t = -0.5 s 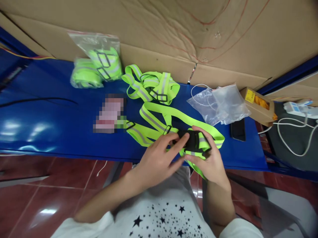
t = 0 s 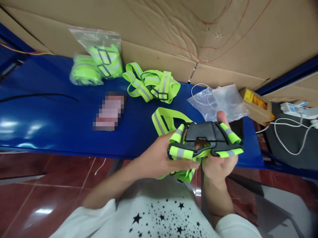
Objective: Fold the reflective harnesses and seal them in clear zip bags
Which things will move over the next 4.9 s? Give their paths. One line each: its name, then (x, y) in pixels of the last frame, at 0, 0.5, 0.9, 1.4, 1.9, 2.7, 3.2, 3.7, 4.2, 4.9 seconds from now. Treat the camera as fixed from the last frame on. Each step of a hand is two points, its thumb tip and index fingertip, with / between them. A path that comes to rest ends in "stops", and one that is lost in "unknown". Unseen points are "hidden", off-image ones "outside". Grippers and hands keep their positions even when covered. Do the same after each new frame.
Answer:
neon green reflective harness: (194, 140) (182, 139) (173, 140) (190, 133) (175, 132) (181, 129) (175, 129) (232, 115) (210, 108) (181, 136)
left hand: (197, 165)/(198, 140) (193, 152)/(193, 140) (189, 152)/(190, 143) (200, 146)/(198, 139) (187, 134)/(184, 131) (186, 142)/(187, 152) (185, 141)/(192, 141) (193, 157)/(193, 151) (182, 144)/(195, 98) (188, 143)/(191, 153)

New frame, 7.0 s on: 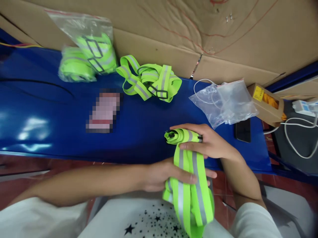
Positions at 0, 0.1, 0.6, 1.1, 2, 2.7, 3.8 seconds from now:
neon green reflective harness: (189, 165) (188, 165) (195, 136) (195, 137) (182, 129) (183, 136) (176, 138)
left hand: (200, 181)/(212, 171) (196, 192)/(206, 169) (173, 151)/(173, 135) (173, 157)/(181, 140) (193, 147)/(198, 141) (185, 154)/(189, 152) (186, 147)/(186, 138)
right hand: (178, 150)/(168, 132) (180, 149)/(171, 131) (203, 131)/(193, 107) (203, 133)/(193, 108) (182, 116)/(180, 99) (186, 112)/(184, 117) (175, 133)/(175, 115)

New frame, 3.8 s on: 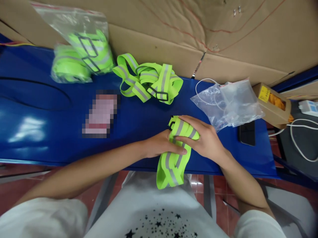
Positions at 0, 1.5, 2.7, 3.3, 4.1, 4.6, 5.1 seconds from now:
neon green reflective harness: (178, 144) (177, 138) (189, 119) (178, 117) (184, 138) (182, 126) (183, 128)
clear zip bag: (212, 106) (212, 106) (212, 106) (212, 106) (202, 113) (200, 104) (194, 110)
left hand: (189, 155)/(188, 144) (186, 153)/(181, 160) (179, 117)/(180, 109) (181, 117)/(179, 108) (187, 143)/(185, 126) (186, 128)/(180, 119) (186, 128)/(175, 122)
right hand: (176, 138)/(177, 119) (170, 146)/(169, 121) (194, 116)/(188, 110) (201, 120)/(192, 110) (198, 135)/(192, 126) (200, 135)/(197, 132) (211, 151)/(211, 127)

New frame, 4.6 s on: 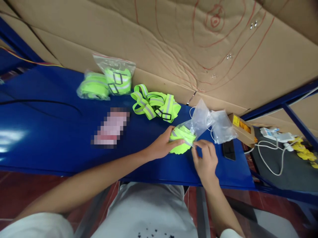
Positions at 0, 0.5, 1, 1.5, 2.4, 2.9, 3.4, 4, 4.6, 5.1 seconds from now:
neon green reflective harness: (182, 139) (182, 141) (187, 140) (179, 141) (182, 133) (174, 123) (167, 149) (165, 158) (164, 152) (162, 152)
clear zip bag: (196, 124) (192, 127) (193, 119) (183, 120) (175, 119) (174, 118) (171, 149) (167, 155) (166, 150) (166, 149)
left hand: (185, 141)/(180, 134) (186, 140)/(176, 137) (179, 141)/(178, 131) (185, 139)/(178, 117) (188, 144)/(187, 133) (188, 146)/(188, 135) (190, 212)/(198, 199) (177, 137)/(177, 135) (172, 127)/(171, 125) (167, 122)/(166, 125)
right hand: (194, 147)/(193, 144) (204, 157)/(202, 140) (182, 148)/(182, 141) (181, 145)/(178, 138) (188, 137)/(188, 139) (189, 142)/(185, 134) (187, 145)/(180, 136) (183, 144)/(179, 136) (186, 137)/(185, 142) (186, 137)/(189, 142)

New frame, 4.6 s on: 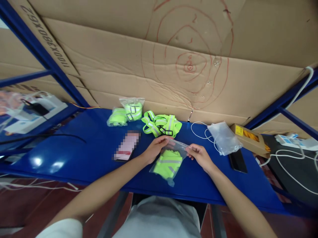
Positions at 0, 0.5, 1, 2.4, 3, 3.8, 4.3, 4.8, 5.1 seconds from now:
neon green reflective harness: (168, 164) (167, 164) (165, 166) (167, 169) (170, 172) (172, 178) (173, 182) (172, 184) (173, 182)
clear zip bag: (169, 161) (168, 160) (167, 160) (169, 163) (171, 167) (174, 173) (174, 177) (174, 180) (175, 177)
left hand: (173, 140)/(174, 140) (169, 137)/(169, 140) (167, 136)/(168, 140) (172, 141)/(175, 144) (176, 144)/(179, 146) (183, 158)/(184, 150) (184, 163)/(185, 160) (185, 167)/(187, 160) (182, 157)/(183, 152)
right hand: (186, 148)/(188, 154) (187, 149)/(191, 154) (185, 148)/(188, 153) (185, 150)/(188, 153) (183, 153)/(185, 155) (182, 154)/(183, 156) (182, 156)/(182, 158) (180, 156)/(180, 157) (181, 154)/(180, 154)

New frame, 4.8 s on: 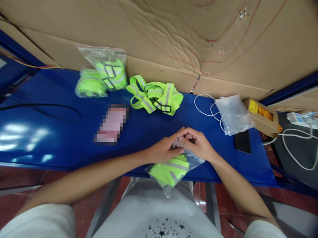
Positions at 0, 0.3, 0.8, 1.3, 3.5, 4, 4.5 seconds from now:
neon green reflective harness: (169, 170) (171, 168) (171, 166) (170, 168) (179, 148) (179, 147) (179, 149)
clear zip bag: (172, 165) (173, 164) (173, 163) (172, 165) (180, 147) stops
left hand: (186, 151)/(188, 141) (183, 141)/(183, 134) (179, 136)/(178, 136) (180, 138)/(178, 139) unknown
right hand: (180, 139)/(180, 140) (182, 138)/(180, 136) (180, 139)/(180, 139) (180, 142)/(181, 141) (192, 126)/(192, 130) (190, 127)/(191, 131) (186, 136)/(185, 129)

